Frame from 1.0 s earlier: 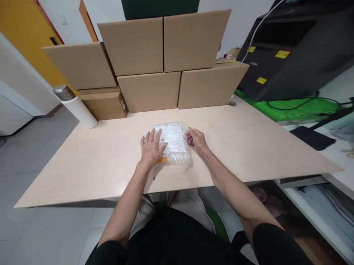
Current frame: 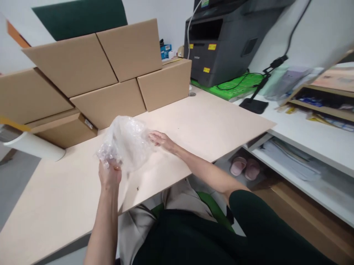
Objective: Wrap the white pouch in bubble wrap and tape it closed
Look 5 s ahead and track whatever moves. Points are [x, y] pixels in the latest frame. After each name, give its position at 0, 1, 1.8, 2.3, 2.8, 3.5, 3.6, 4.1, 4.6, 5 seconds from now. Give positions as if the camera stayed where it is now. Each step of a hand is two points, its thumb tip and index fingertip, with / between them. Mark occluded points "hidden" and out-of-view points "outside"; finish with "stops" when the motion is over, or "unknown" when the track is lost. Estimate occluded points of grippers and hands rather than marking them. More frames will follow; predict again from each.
clear bubble wrap sheet with orange tape: [126, 143] [127, 149] [133, 155] [138, 158] [138, 158] [138, 158] [138, 158] [133, 156] [128, 154] [138, 146]
white pouch with yellow dots: [123, 146] [116, 158] [133, 160] [133, 160] [121, 168] [100, 178] [101, 178] [96, 180] [95, 173] [119, 151]
right hand: [150, 136]/[147, 135] [141, 158]/[141, 142] [171, 147]/[173, 139] [153, 154]/[151, 151] [154, 157]/[154, 154] [154, 157]/[154, 156] [152, 158]/[151, 157] [102, 182]/[107, 181] [104, 172]/[109, 179] [123, 139]/[126, 154]

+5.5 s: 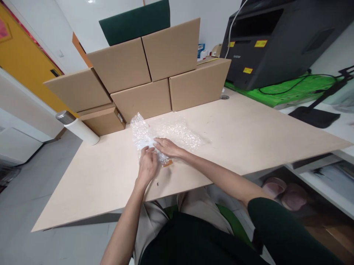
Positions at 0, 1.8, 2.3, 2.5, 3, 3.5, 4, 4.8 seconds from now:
clear bubble wrap sheet with orange tape: [163, 138] [175, 129] [174, 130] [173, 132] [175, 135] [177, 149] [168, 144] [172, 144]
white pouch with yellow dots: [147, 146] [179, 132] [177, 132] [176, 133] [176, 138] [175, 147] [168, 142] [170, 140]
right hand: [155, 144]/[153, 143] [185, 130]/[186, 127] [184, 136]/[186, 131] [185, 135]/[189, 129] [176, 132]/[178, 131] [181, 135]/[179, 130] [171, 127]/[173, 126] [172, 139]/[180, 121]

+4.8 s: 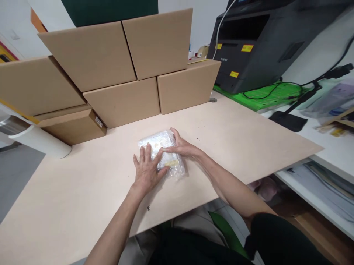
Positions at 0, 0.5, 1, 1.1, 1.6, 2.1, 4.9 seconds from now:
clear bubble wrap sheet with orange tape: [162, 153] [162, 153] [162, 152] [163, 152] [145, 141] [139, 157] [157, 158]
white pouch with yellow dots: [161, 151] [160, 151] [161, 150] [161, 150] [141, 147] [129, 166] [146, 168]
left hand: [166, 166]/[161, 150] [172, 172]/[175, 156] [175, 169]/[178, 156] [170, 167]/[177, 156] [119, 150]/[120, 143] [104, 186]/[85, 185] [132, 179]/[133, 185]
right hand: [163, 150]/[171, 128] [168, 135]/[168, 129] [174, 127]/[170, 135] [173, 126]/[171, 134] [171, 129]/[167, 130] [177, 126]/[173, 125] [186, 142]/[186, 137]

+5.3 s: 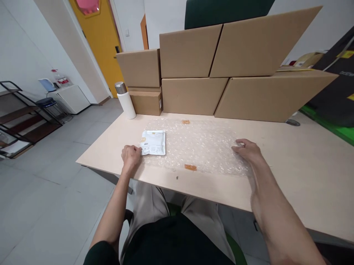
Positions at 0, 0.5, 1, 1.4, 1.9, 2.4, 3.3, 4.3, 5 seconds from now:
clear bubble wrap sheet with orange tape: [191, 147] [190, 148] [187, 146] [199, 144] [200, 142] [200, 138] [216, 135] [207, 141] [197, 144]
white pouch with yellow dots: [154, 143] [153, 143] [152, 140] [177, 135] [177, 142] [187, 135] [214, 137] [206, 138] [196, 140]
left hand: [139, 148]/[139, 153] [139, 148]/[136, 150] [140, 141]/[138, 142] [180, 136]/[179, 136] [196, 151]/[194, 151] [180, 128]/[180, 129] [218, 148]/[222, 143] [194, 133]/[201, 130] [199, 147]/[191, 132]
right hand: [232, 147]/[234, 143] [232, 148]/[235, 144] [178, 134]/[175, 135] [187, 127]/[181, 138] [193, 131]/[191, 139] [203, 121]/[192, 132] [215, 135]/[223, 137] [220, 129]/[219, 123] [206, 131]/[208, 138]

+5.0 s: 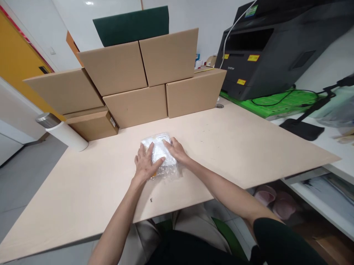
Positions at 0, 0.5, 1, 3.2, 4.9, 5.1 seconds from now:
clear bubble wrap sheet with orange tape: [161, 155] [161, 155] [164, 154] [159, 150] [153, 156] [153, 156]
white pouch with yellow dots: [159, 151] [160, 151] [162, 150] [136, 158] [111, 171] [112, 170]
left hand: [163, 158]/[152, 145] [163, 158]/[154, 145] [171, 153]/[164, 141] [122, 174]/[107, 163] [94, 183]/[95, 187] [94, 183]/[95, 186]
right hand: [164, 140]/[168, 145] [165, 140]/[169, 141] [173, 134]/[172, 137] [172, 141]/[175, 135] [181, 144]/[183, 136] [181, 144]/[183, 136]

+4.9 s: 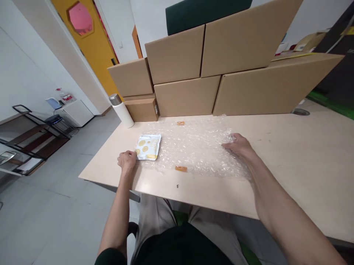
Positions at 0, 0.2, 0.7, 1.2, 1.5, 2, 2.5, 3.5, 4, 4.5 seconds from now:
clear bubble wrap sheet with orange tape: [187, 147] [187, 147] [187, 147] [184, 147] [181, 147] [183, 148] [190, 147] [185, 142] [207, 134] [207, 134]
white pouch with yellow dots: [148, 147] [148, 147] [148, 149] [147, 150] [143, 150] [150, 147] [171, 147] [173, 144] [207, 136] [207, 136]
left hand: [135, 152]/[135, 156] [134, 152]/[134, 155] [135, 153]/[133, 158] [136, 155]/[135, 158] [135, 155]/[134, 159] [146, 144]/[146, 144] [184, 157]/[185, 154] [176, 147]/[170, 143] [218, 140]/[210, 136] [211, 150]/[213, 141]
right hand: [222, 144]/[227, 136] [222, 144]/[227, 137] [224, 140]/[232, 132] [159, 152]/[161, 154] [156, 151]/[156, 150] [157, 156]/[155, 156] [186, 147]/[186, 143] [183, 140]/[181, 145] [214, 128]/[208, 140] [209, 133]/[218, 133]

